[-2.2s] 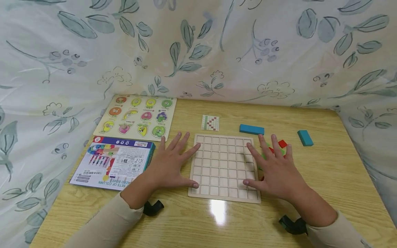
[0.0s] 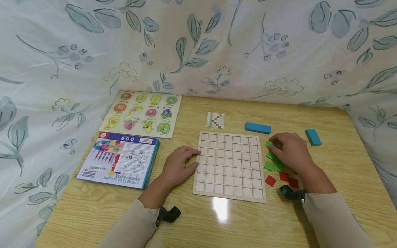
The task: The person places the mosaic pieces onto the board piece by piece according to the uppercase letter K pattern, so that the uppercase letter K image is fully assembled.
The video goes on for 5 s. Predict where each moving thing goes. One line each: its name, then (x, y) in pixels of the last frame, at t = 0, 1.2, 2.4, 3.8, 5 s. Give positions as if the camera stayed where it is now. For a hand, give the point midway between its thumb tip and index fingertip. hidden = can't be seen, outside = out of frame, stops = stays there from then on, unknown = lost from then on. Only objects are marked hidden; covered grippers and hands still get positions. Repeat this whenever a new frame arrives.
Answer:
green square mosaic tile: (269, 144) (257, 139) (214, 136) stops
right hand: (272, 145) (262, 137) (216, 133) (213, 139) (250, 140)

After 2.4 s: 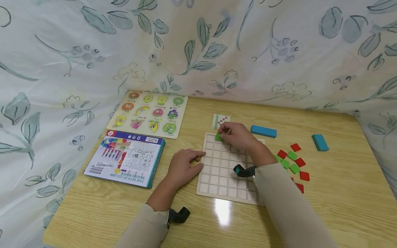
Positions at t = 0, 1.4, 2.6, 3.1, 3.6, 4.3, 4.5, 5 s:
right hand: (221, 135) (218, 140) (255, 143) (279, 149) (295, 154) (294, 156) (295, 156) (287, 153)

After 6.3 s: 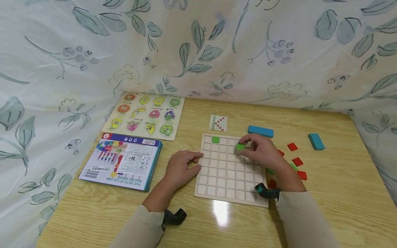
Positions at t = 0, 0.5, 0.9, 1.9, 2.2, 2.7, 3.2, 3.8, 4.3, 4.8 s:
green square mosaic tile: (240, 147) (226, 148) (219, 147) (215, 147) stops
right hand: (241, 148) (227, 149) (218, 147) (216, 147) (216, 148) (216, 149) (222, 147) (234, 149) (254, 150) (272, 150)

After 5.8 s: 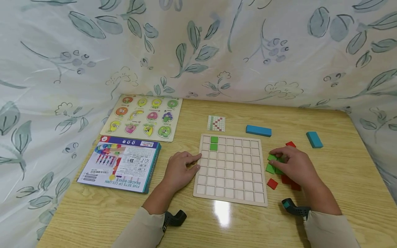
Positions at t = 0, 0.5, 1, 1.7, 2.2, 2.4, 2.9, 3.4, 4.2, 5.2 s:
green square mosaic tile: (272, 158) (272, 158) (269, 156) (256, 153) (241, 153) (236, 152) (222, 153) (215, 154) stops
right hand: (272, 158) (271, 159) (270, 157) (255, 154) (241, 154) (236, 153) (221, 154) (213, 155) (211, 156) (218, 155)

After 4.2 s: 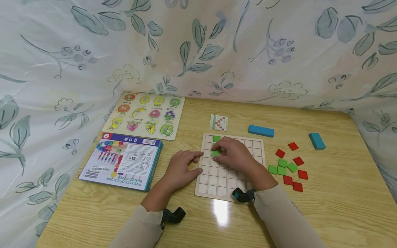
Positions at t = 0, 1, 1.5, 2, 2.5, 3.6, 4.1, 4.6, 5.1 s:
green square mosaic tile: (272, 169) (272, 169) (272, 169) (272, 169) (272, 169) (274, 169) (266, 165) (250, 161) (233, 159)
right hand: (214, 155) (220, 155) (236, 159) (255, 163) (268, 168) (273, 170) (266, 166) (250, 164) (233, 161)

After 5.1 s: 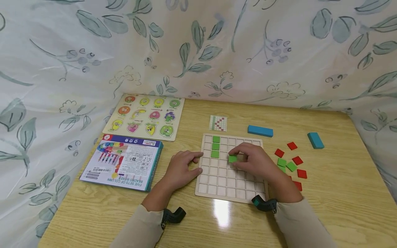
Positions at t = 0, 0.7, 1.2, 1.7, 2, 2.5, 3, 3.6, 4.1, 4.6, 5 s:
green square mosaic tile: (233, 159) (217, 161) (214, 162) stops
right hand: (232, 161) (217, 162) (214, 163) (214, 164) (214, 164) (217, 163) (236, 161) (264, 160) (281, 161) (284, 164) (285, 165)

